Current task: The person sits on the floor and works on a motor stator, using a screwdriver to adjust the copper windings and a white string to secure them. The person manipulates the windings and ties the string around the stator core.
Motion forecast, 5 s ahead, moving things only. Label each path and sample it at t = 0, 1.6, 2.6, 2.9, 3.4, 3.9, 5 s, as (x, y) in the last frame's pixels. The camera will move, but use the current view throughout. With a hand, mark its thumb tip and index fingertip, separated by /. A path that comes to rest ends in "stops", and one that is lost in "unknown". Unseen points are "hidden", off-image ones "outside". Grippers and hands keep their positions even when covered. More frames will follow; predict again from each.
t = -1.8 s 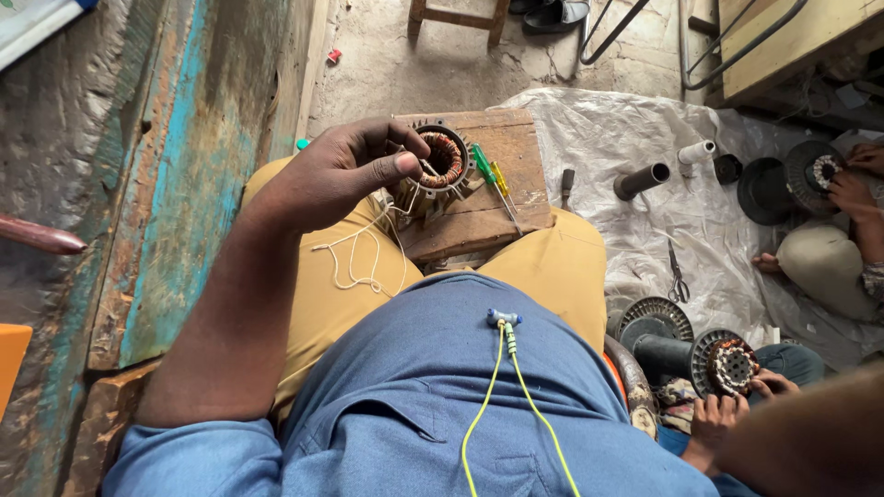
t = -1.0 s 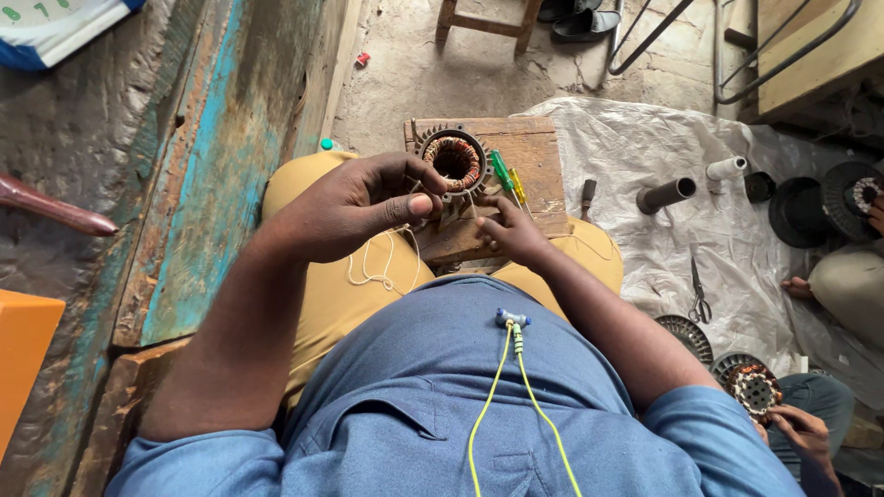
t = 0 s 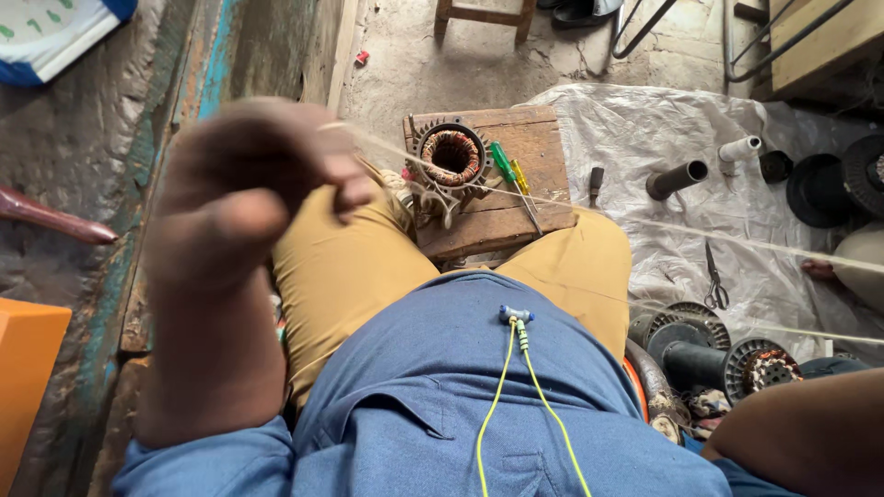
white string: (608, 215) (495, 165) (493, 121) (490, 117) (488, 134) (490, 144) (553, 239)
right hand: (812, 254)/(800, 243) (478, 194)/(474, 188) (467, 159)/(475, 158) (467, 160)/(474, 157) (489, 171)/(498, 154) (487, 218)/(492, 205) (639, 167)/(643, 142)

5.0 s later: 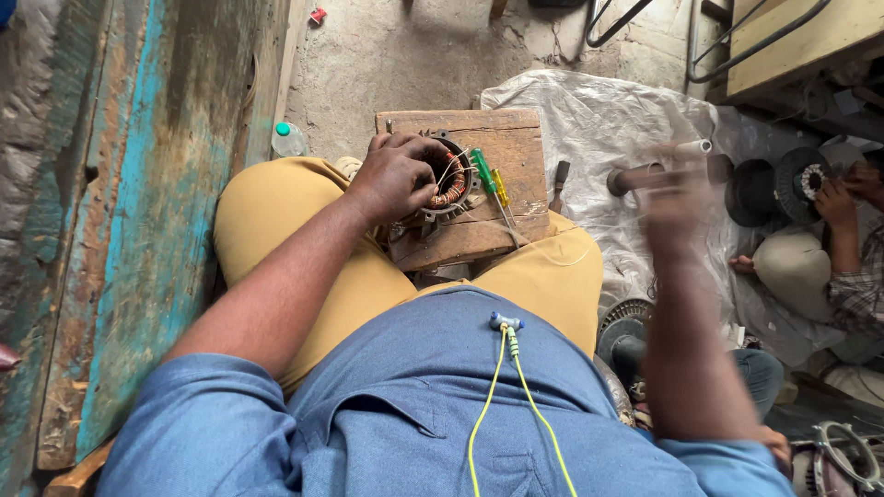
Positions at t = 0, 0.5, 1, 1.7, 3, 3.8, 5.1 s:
white string: (539, 251) (467, 229) (646, 211) (535, 209) (532, 234) (470, 216) (579, 241)
left hand: (433, 190)/(430, 188) (432, 189)/(427, 187) (434, 191)/(430, 189) (424, 202)/(425, 196) (434, 230)/(430, 199) (464, 247)/(450, 232) (495, 256)/(528, 178)
right hand: (633, 186)/(639, 159) (469, 244)/(461, 240) (809, 234)/(835, 211) (475, 220)/(481, 204) (461, 244)/(455, 246) (475, 238)/(470, 241) (630, 230)/(592, 239)

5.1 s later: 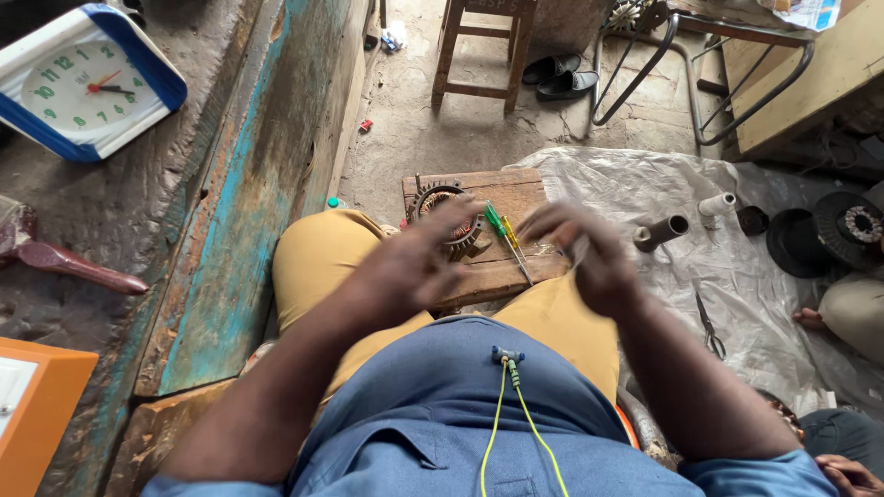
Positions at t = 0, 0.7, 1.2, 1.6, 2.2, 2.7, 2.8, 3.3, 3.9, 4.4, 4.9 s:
white string: (532, 251) (630, 244) (580, 229) (563, 281) (562, 250) (577, 253) (576, 253) (575, 252) (548, 280) (507, 279) (507, 280)
left hand: (466, 270)/(484, 204) (455, 230)/(449, 225) (362, 168)/(346, 163) (475, 236)/(457, 232) (468, 239)/(458, 233) (432, 228)/(428, 219) (422, 227)/(420, 216) (394, 216)/(386, 211) (486, 274)/(472, 276) (496, 289)/(484, 279) (487, 286)/(483, 282)
right hand: (567, 236)/(547, 251) (793, 277)/(791, 289) (788, 282)/(772, 293) (672, 259)/(687, 240) (644, 267)/(632, 263) (706, 279)/(694, 279) (711, 281)/(706, 282) (721, 284)/(724, 286) (558, 301)/(574, 266) (518, 288)/(525, 282) (520, 286)/(527, 280)

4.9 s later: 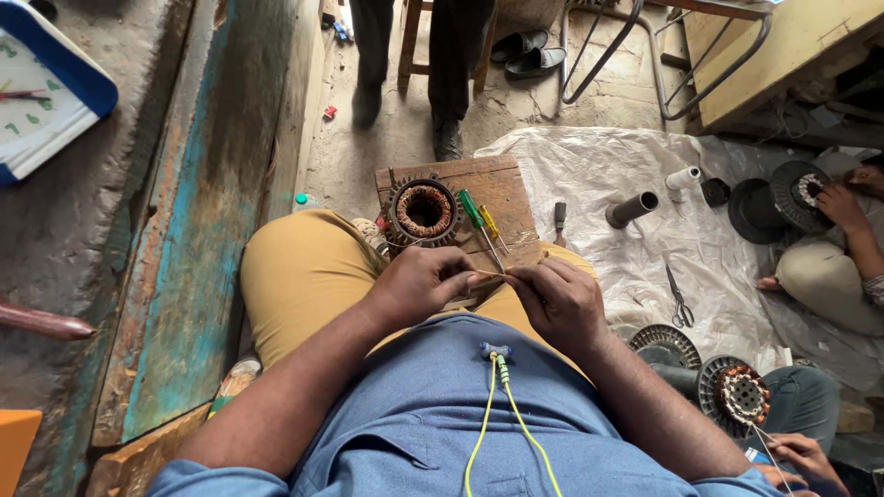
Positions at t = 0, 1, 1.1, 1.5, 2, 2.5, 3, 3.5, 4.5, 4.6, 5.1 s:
motor stator with copper windings: (423, 213) (423, 213) (423, 213) (423, 213) (423, 213) (423, 213) (423, 213) (423, 213) (423, 213) (404, 206) (403, 210)
white string: (495, 275) (483, 267) (482, 267) (475, 265) (473, 266) (478, 269) (474, 267) (473, 268) (469, 265) (469, 265) (492, 264)
left hand: (474, 282)/(470, 277) (455, 270)/(449, 264) (452, 268)/(445, 263) (443, 257)/(435, 255) (440, 255)/(428, 255) (445, 264)/(430, 265) (456, 291)/(462, 283) (452, 288)/(463, 295) (401, 207)/(392, 175) (399, 189)/(377, 166) (404, 164)/(386, 162)
right hand: (509, 281)/(516, 275) (506, 264)/(512, 261) (500, 267)/(507, 263) (495, 276)/(497, 264) (490, 278)/(495, 271) (495, 266)/(502, 263) (490, 274)/(493, 268) (495, 273)/(493, 264) (498, 236)/(503, 233) (504, 241)/(507, 235) (522, 275)/(524, 272)

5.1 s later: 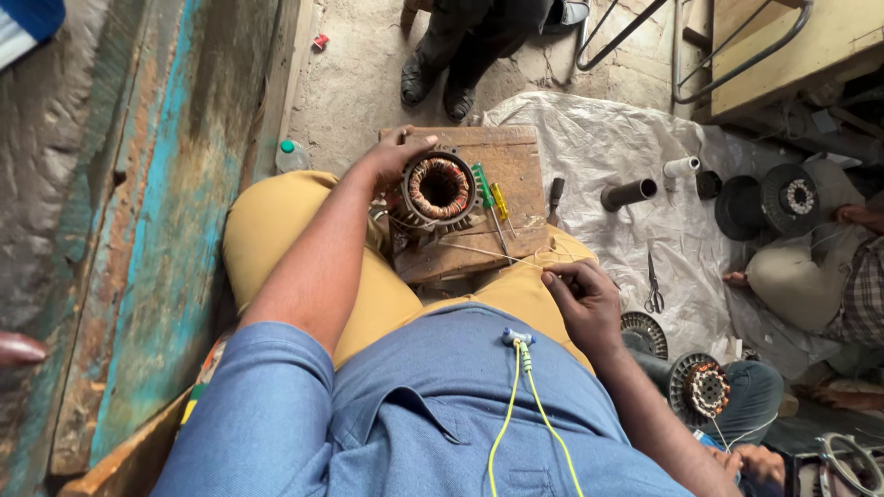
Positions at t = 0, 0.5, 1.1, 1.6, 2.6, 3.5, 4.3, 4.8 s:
motor stator with copper windings: (437, 191) (447, 207) (459, 231) (464, 229) (462, 231) (464, 232) (458, 240) (453, 232)
white string: (517, 258) (508, 256) (555, 239) (564, 240) (573, 246) (566, 249) (571, 257) (579, 266)
left hand: (434, 135)/(409, 128) (452, 163)/(426, 150) (470, 233)/(444, 191) (476, 234)/(449, 194) (479, 236)/(453, 194) (478, 235)/(451, 194) (479, 235)/(455, 193) (467, 210)/(447, 178)
right hand: (547, 275)/(549, 271) (528, 261)/(532, 254) (512, 260)/(514, 256) (505, 258)/(499, 251) (500, 267)/(488, 253) (502, 283)/(492, 272) (491, 269)/(482, 257) (481, 242)/(471, 230)

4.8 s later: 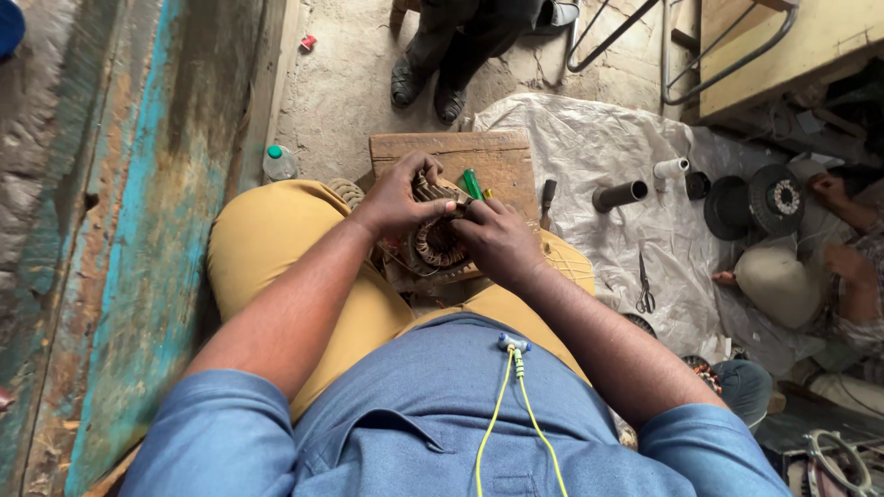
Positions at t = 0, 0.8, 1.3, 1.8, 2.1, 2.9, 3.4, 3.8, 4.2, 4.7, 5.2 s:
motor stator with copper windings: (438, 232) (430, 204) (433, 193) (429, 194) (431, 196) (428, 188) stops
white string: (564, 262) (475, 255) (475, 246) (474, 250) (474, 251) (483, 233) hidden hidden hidden hidden hidden
left hand: (452, 208)/(431, 177) (436, 164)/(422, 144) (410, 185)/(394, 170) (404, 173)/(394, 172) (409, 174)/(399, 173) (405, 171)/(398, 167) (401, 166)/(396, 163) stops
right hand: (466, 241)/(456, 229) (452, 207)/(444, 198) (452, 195)/(447, 189) (450, 205)/(439, 197) (448, 209)/(434, 197) (442, 201)/(437, 195) (444, 189)/(438, 183) (442, 197)/(434, 191) (442, 193)/(437, 190) (443, 191)/(438, 186) (440, 201)/(432, 195)

